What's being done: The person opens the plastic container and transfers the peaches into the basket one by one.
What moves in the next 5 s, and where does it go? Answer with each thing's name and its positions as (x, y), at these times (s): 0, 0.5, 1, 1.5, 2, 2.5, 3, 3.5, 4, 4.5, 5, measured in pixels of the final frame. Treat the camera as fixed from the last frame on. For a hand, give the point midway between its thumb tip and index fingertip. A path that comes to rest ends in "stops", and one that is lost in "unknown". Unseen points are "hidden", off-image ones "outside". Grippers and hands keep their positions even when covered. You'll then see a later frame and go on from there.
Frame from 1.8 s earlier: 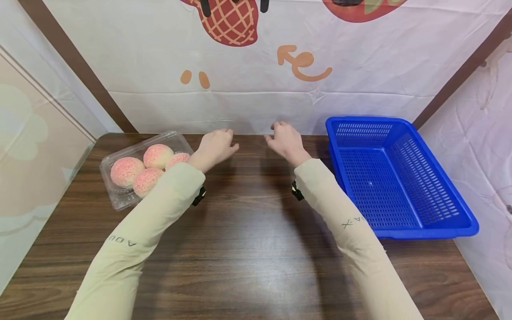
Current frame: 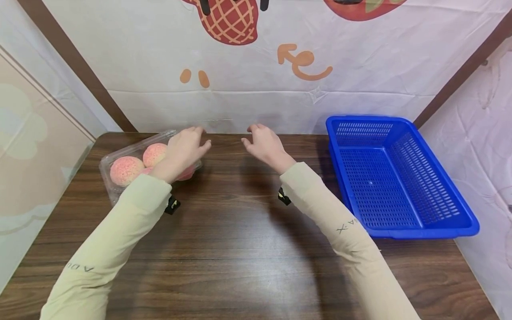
left hand: (196, 137) (187, 138) (181, 141) (174, 146) (170, 150) (165, 154) (157, 157) (145, 158) (127, 160) (115, 165) (105, 171)
right hand: (235, 135) (231, 137) (225, 139) (218, 142) (212, 146) (208, 150) (203, 152) (198, 153) (196, 153) stops

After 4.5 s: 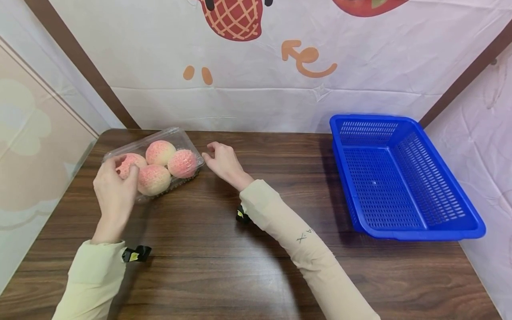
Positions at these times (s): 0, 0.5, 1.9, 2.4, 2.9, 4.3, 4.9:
clear plastic container of peaches: (152, 165) (152, 165) (152, 165) (153, 165) (153, 165) (166, 163) (172, 162)
left hand: (117, 161) (108, 167) (98, 180) (95, 182) (97, 183) (114, 178) (119, 176)
right hand: (196, 150) (195, 149) (189, 151) (188, 154) (188, 155) (200, 155) (205, 156)

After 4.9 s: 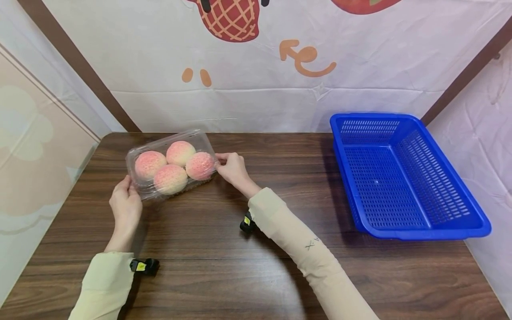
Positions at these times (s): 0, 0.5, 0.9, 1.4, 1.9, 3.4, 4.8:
clear plastic container of peaches: (172, 164) (176, 164) (181, 164) (186, 164) (191, 163) (209, 163) (228, 164)
left hand: (119, 180) (123, 178) (127, 176) (133, 174) (139, 173) (158, 169) (179, 167)
right hand: (205, 158) (209, 160) (213, 160) (217, 161) (222, 163) (238, 169) (256, 174)

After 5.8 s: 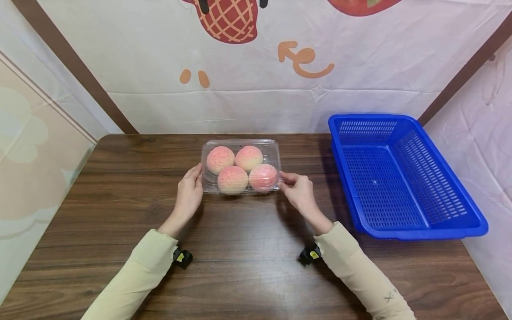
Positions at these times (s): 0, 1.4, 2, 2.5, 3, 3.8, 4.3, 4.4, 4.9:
clear plastic container of peaches: (241, 167) (254, 171) stops
left hand: (191, 169) (204, 172) (205, 172) (204, 174) (204, 176) (204, 182) (204, 184) stops
right hand: (268, 178) (282, 182) stops

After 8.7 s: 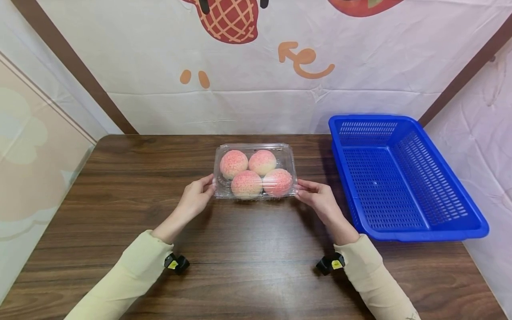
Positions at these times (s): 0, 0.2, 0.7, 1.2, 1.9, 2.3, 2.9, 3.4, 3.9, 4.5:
clear plastic container of peaches: (255, 172) (256, 171) (255, 171) (255, 171) (256, 171) (256, 171) (256, 173) (258, 177) (258, 181) (258, 182)

